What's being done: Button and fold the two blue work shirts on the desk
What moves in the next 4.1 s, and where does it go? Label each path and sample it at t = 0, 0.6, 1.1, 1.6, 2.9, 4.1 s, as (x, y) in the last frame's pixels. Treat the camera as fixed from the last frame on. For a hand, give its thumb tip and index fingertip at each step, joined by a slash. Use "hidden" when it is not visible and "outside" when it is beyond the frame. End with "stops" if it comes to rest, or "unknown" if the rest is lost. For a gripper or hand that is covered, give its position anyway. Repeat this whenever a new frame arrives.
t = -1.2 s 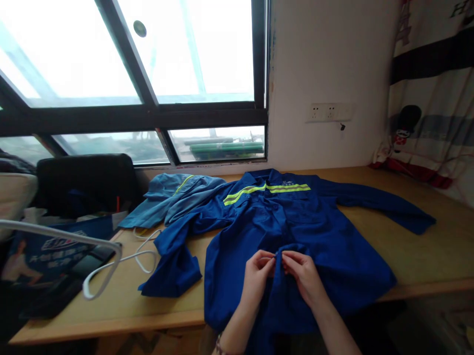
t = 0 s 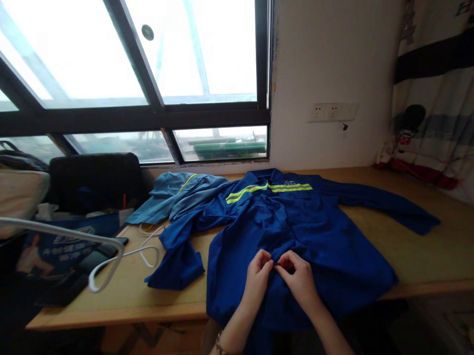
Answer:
dark blue work shirt with reflective stripes: (281, 233) (281, 233) (281, 232) (281, 230) (284, 219) (280, 222)
left hand: (274, 260)/(272, 263) (272, 258)/(268, 258) (279, 260)/(271, 255) (282, 263)/(279, 249) (287, 257)/(290, 249) (287, 264)/(282, 259)
right hand: (278, 264)/(281, 269) (276, 264)/(279, 263) (281, 257)/(283, 264) (291, 265)/(291, 263) (309, 232)/(306, 232) (296, 257)/(287, 254)

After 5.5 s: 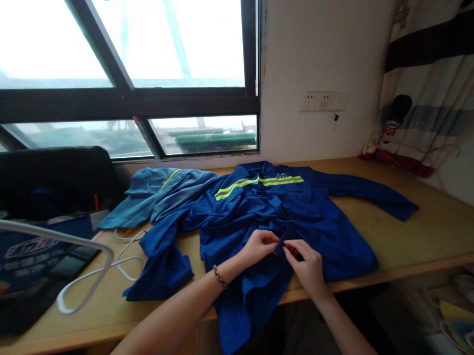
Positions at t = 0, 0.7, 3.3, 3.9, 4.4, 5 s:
dark blue work shirt with reflective stripes: (276, 219) (276, 219) (283, 241) (280, 237) stops
left hand: (283, 247)/(282, 246) (279, 239)/(277, 240) (224, 232)/(224, 222) (230, 196)/(223, 190) (231, 196)/(223, 190) (234, 189)/(233, 186)
right hand: (288, 249)/(283, 245) (288, 250)/(285, 243) (349, 194)/(342, 187) (328, 187)/(331, 185) unknown

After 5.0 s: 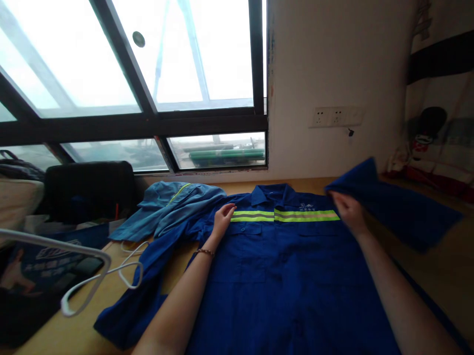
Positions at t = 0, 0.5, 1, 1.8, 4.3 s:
left hand: (235, 209)/(236, 205) (231, 205)/(238, 207) (232, 206)/(238, 208) (235, 210)/(245, 210) (232, 216)/(225, 213)
right hand: (338, 200)/(328, 196) (312, 212)/(323, 210) (339, 210)/(339, 205) (256, 249)/(251, 239) unknown

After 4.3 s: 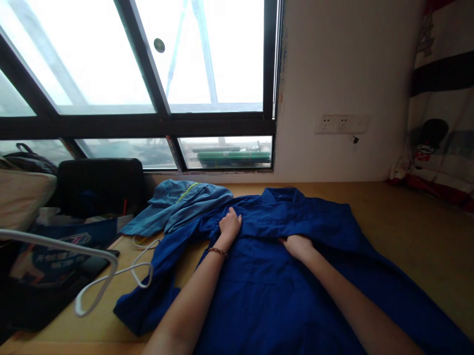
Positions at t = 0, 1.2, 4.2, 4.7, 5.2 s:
left hand: (240, 215)/(233, 212) (232, 195)/(239, 189) unknown

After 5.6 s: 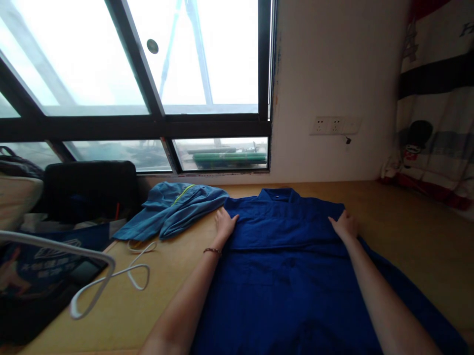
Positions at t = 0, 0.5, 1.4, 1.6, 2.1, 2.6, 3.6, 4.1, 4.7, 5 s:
dark blue work shirt with reflective stripes: (286, 266) (287, 253) (291, 289) (291, 299) (285, 276) (288, 278) (287, 286) (276, 268) (280, 269) (282, 270)
left hand: (237, 215)/(225, 209) (235, 183)/(231, 182) (173, 336)/(190, 306) outside/(193, 335) (201, 298)/(209, 296) (195, 286)/(205, 284) outside (349, 340)/(334, 299) (359, 346)/(352, 308) (364, 352)/(350, 302)
right hand: (331, 217)/(344, 213) (329, 185)/(331, 183) unknown

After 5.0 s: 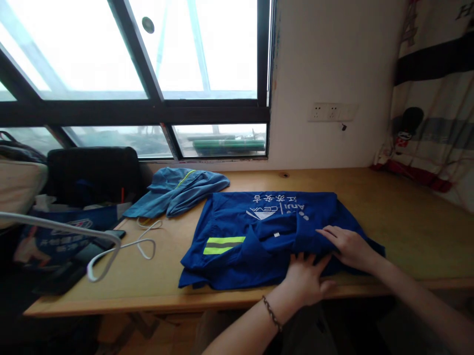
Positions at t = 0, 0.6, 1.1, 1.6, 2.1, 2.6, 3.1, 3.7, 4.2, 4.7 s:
dark blue work shirt with reflective stripes: (277, 237) (278, 237) (277, 239) (278, 239) (288, 233) (316, 236) (324, 232) (333, 228) (354, 226) (355, 215)
left hand: (340, 288)/(332, 257) (237, 263)/(236, 250) (221, 266)/(208, 274) (193, 275)/(195, 254) (216, 251)/(225, 242) (237, 211)/(249, 203) (277, 228)/(287, 216) (314, 290)/(322, 272) (314, 299)/(331, 281) (313, 297)/(327, 281)
right hand: (338, 246)/(318, 231) (334, 261)/(324, 245) (347, 262)/(357, 264) (345, 276)/(332, 252) (349, 275)/(338, 252) (354, 284)/(340, 269) (311, 239)/(302, 226) (317, 231)/(310, 221) (331, 214)/(331, 208) (337, 206)/(338, 201)

